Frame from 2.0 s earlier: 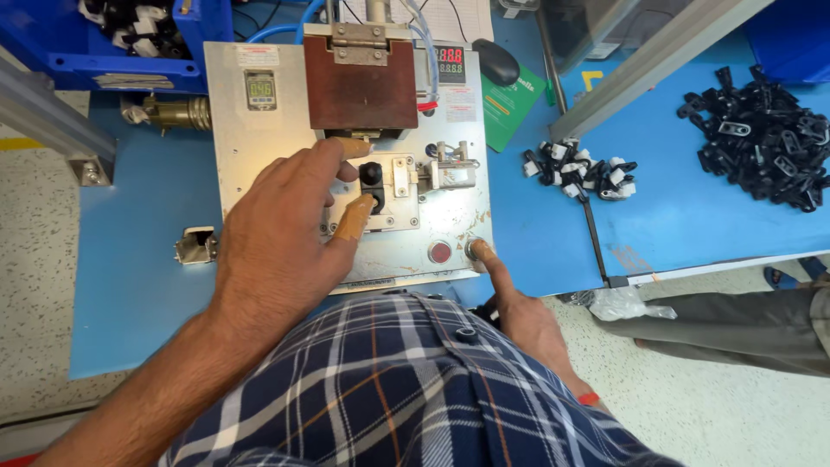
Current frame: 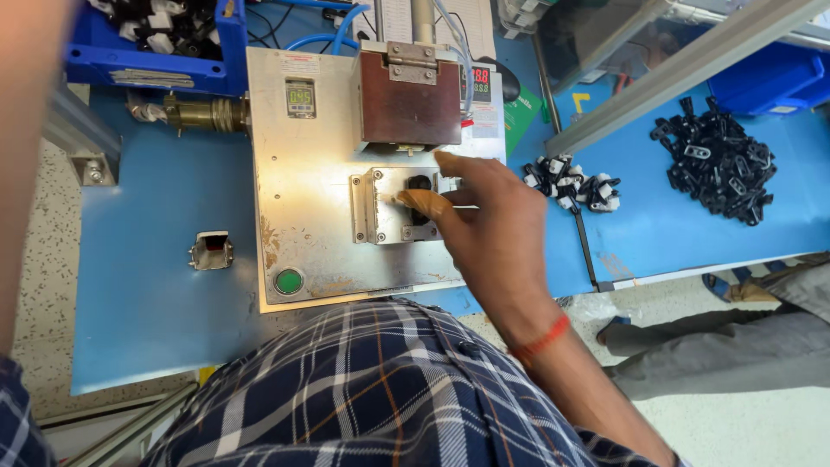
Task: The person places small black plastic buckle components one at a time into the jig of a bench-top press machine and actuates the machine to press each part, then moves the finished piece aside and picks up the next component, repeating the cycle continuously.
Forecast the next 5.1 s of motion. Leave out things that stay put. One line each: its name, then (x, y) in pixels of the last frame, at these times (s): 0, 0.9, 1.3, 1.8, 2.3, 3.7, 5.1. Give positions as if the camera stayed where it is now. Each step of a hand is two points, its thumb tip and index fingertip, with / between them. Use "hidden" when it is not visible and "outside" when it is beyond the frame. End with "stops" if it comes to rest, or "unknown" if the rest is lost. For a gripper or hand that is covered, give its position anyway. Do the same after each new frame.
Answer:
left hand: (234, 70)/outside (292, 290)/(238, 241) (299, 287)/(240, 239) (299, 193)/(229, 95) (322, 212)/(268, 113) (392, 194)/(402, 156) (370, 194)/(373, 132)
right hand: (424, 198)/(435, 160) (410, 211)/(479, 108) (419, 208)/(479, 93) (419, 204)/(481, 105) (444, 290)/(488, 243) (478, 326)/(486, 260) (572, 224)/(562, 205)

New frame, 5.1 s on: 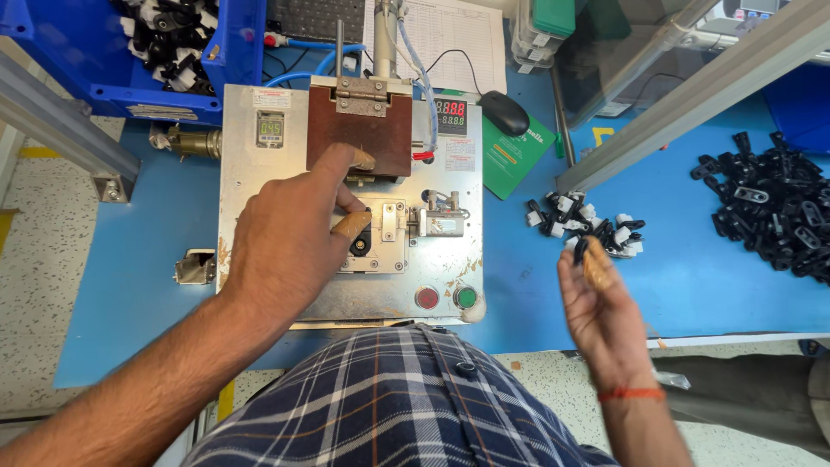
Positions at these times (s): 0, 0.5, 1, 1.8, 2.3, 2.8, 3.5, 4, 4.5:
black and white plastic buckle: (361, 235) (361, 235) (361, 235) (358, 232) (204, 194) hidden hidden hidden hidden
black and white plastic buckle: (580, 249) (493, 348) (484, 374) (425, 333) (357, 236) (353, 233) (352, 240) stops
left hand: (355, 222)/(359, 161) (373, 253)/(369, 197) (368, 258)/(365, 201) (385, 223)/(397, 175) (246, 188)/(214, 117) (199, 86)/(175, 25) (359, 250)/(364, 206) (367, 234)/(379, 202) (357, 227)/(354, 198)
right hand: (596, 264)/(587, 243) (471, 360)/(486, 287) (471, 374)/(482, 296) (450, 333)/(457, 316) (385, 226)/(399, 213) (390, 220)/(411, 209) (442, 366)/(488, 300) (442, 372)/(482, 298) (473, 360)/(475, 292)

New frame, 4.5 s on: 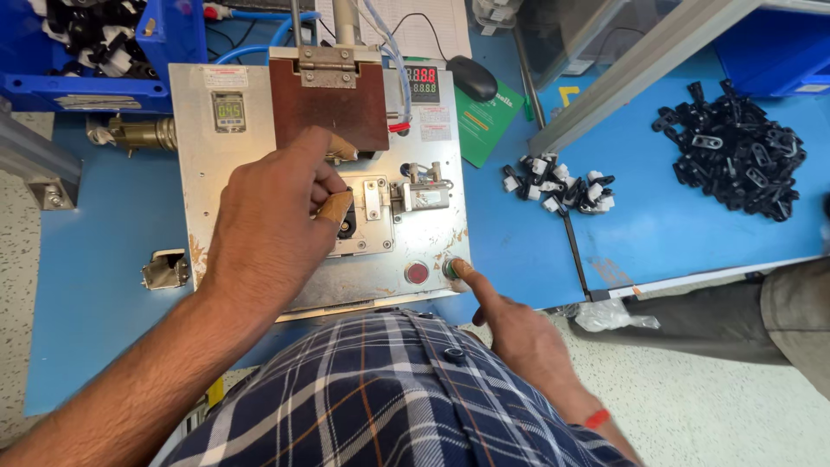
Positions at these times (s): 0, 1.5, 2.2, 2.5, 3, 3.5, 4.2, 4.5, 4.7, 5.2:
black and white plastic buckle: (345, 218) (345, 218) (345, 218) (345, 218) (345, 218) (348, 215) (132, 213) hidden hidden hidden
black and white plastic buckle: hidden (571, 205) (502, 296) (470, 324) (441, 310) (425, 287) (346, 214) (338, 217) stops
left hand: (341, 202)/(335, 171) (328, 192)/(323, 129) (345, 209)/(325, 166) (350, 221)/(337, 176) (364, 211)/(352, 167) (365, 192)/(378, 151) (167, 182)/(147, 129) unknown
right hand: (467, 321)/(462, 256) (558, 172)/(565, 184) (499, 278)/(496, 259) (452, 324)/(458, 264) (465, 310)/(455, 291) (448, 280)/(456, 265) (362, 204)/(373, 189) (399, 215)/(419, 204) (430, 310)/(469, 266) (445, 346)/(474, 272)

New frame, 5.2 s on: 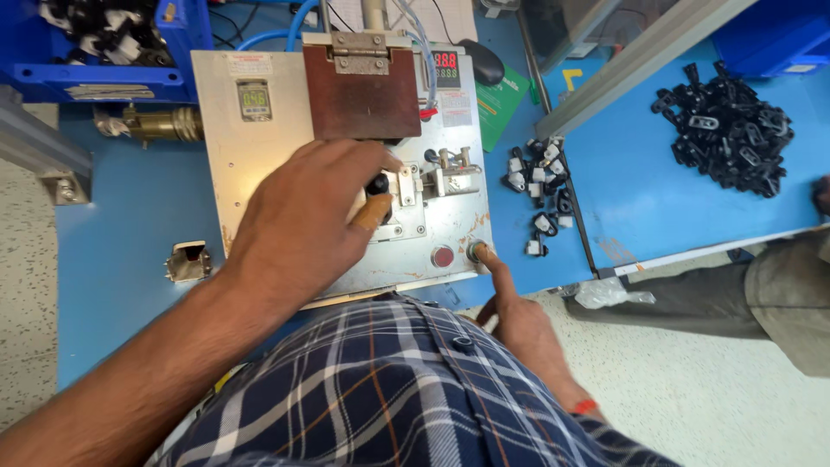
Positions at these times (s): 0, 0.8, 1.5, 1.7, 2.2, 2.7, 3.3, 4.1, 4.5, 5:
black and white plastic buckle: (380, 196) (380, 196) (380, 196) (380, 196) (380, 196) (380, 196) (380, 196) (381, 191) (198, 129) hidden
black and white plastic buckle: (536, 248) (536, 248) (536, 248) (536, 248) (535, 222) (552, 219) (492, 316) (452, 269) (374, 198) (372, 196)
left hand: (385, 201)/(385, 161) (360, 184)/(353, 124) (333, 181)/(332, 121) (342, 177)/(328, 120) (349, 178)/(339, 115) (361, 184)/(345, 132) (367, 210)/(356, 170) (390, 175)/(406, 138) (240, 111)/(198, 41) (78, 44)/(43, 20)
right hand: (461, 323)/(485, 251) (469, 286)/(490, 229) (542, 251)/(562, 234) (537, 234)/(556, 223) (515, 237)/(532, 226) (555, 210)/(539, 192) (469, 299)/(478, 255) (476, 259)/(476, 243) (383, 185)/(397, 165) (382, 186)/(391, 155)

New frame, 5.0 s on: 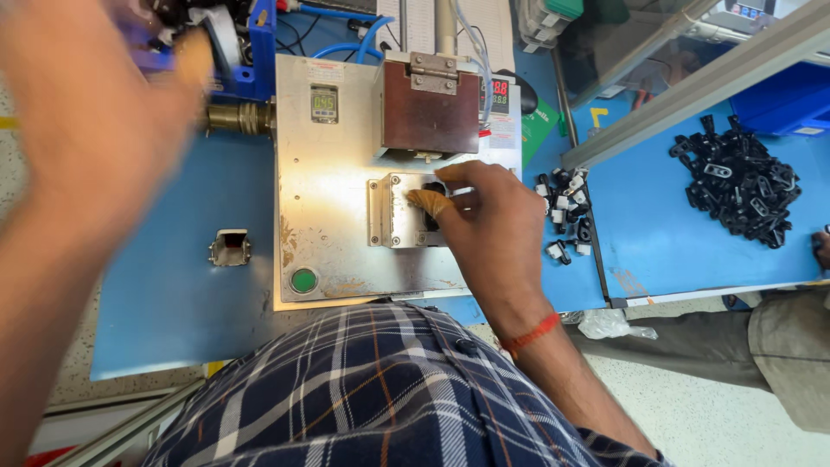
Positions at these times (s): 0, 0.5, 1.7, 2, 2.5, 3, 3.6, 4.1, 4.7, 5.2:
black and white plastic buckle: (433, 205) (439, 208) (439, 208) (439, 208) (439, 208) (439, 208) (439, 208) (439, 208) (437, 205) (302, 200)
black and white plastic buckle: (558, 252) (558, 252) (558, 252) (558, 252) (544, 251) (557, 282) (516, 332) (511, 332) (502, 292) (435, 206)
left hand: (190, 44)/(166, 20) (338, 149)/(313, 89) (424, 196)/(422, 163) (416, 193)/(416, 149) (411, 189)/(419, 142) (410, 188)/(415, 142) (424, 223)/(430, 177) (427, 208)/(426, 169) (435, 192)/(449, 158) (305, 196)/(281, 144)
right hand: (430, 197)/(442, 170) (467, 323)/(508, 269) (543, 261)/(569, 242) (525, 240)/(547, 213) (519, 249)/(530, 242) (529, 258)/(546, 249) (484, 333)/(495, 267) (501, 308)/(487, 298) (510, 286)/(505, 264) (422, 196)/(439, 177)

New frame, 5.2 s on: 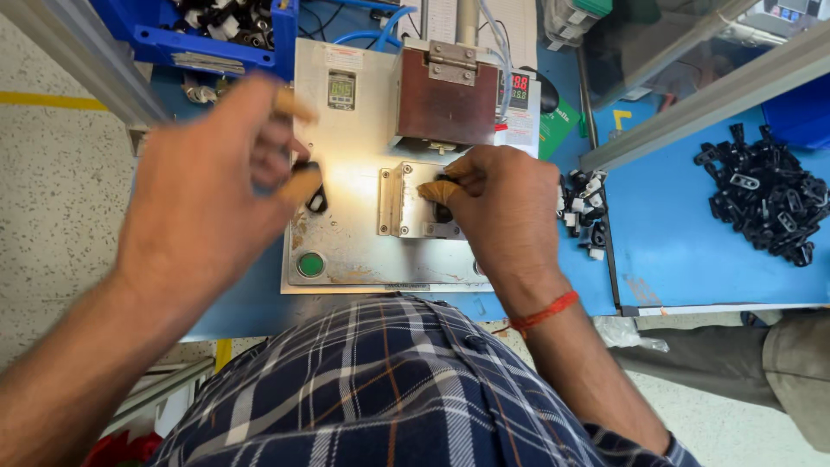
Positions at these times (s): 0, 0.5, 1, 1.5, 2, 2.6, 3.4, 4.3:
black and white plastic buckle: hidden hidden hidden hidden hidden hidden (577, 230) (507, 326)
left hand: (314, 183)/(293, 130) (192, 3)/outside (431, 212)/(433, 144) (451, 205)/(460, 165) (431, 192)/(426, 160) (418, 189)/(422, 135) (409, 183)/(409, 130) (427, 204)/(436, 157)
right hand: (433, 189)/(451, 171) (460, 202)/(476, 197) (477, 327)/(521, 275) (476, 324)/(513, 265) (482, 324)/(505, 264) (552, 266)/(574, 252) (556, 233)/(577, 224) (495, 330)/(501, 257)

